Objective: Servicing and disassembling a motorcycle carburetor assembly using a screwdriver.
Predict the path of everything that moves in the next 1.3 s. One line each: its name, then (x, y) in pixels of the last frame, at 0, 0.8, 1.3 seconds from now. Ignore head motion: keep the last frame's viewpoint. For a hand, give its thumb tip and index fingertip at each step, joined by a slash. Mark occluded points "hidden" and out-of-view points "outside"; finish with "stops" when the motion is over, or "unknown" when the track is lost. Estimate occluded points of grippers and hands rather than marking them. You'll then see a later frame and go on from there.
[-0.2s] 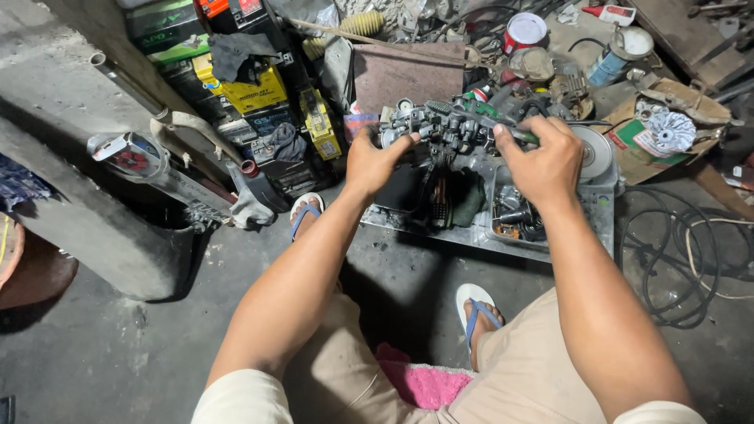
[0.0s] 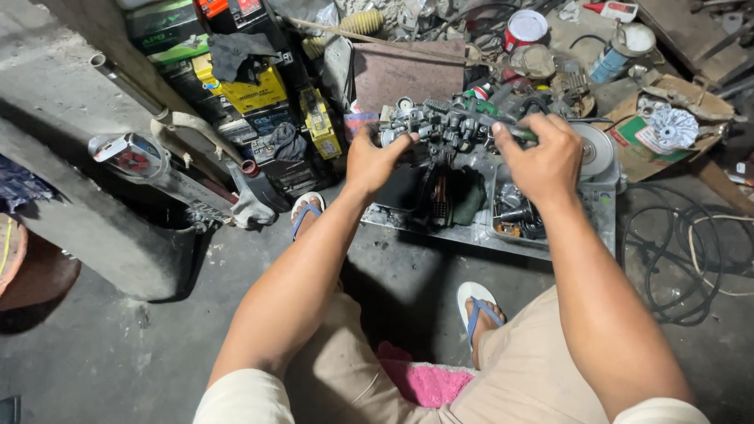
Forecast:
left hand: (418, 136)/(386, 131) (397, 126)/(390, 131) (388, 127)/(391, 132)

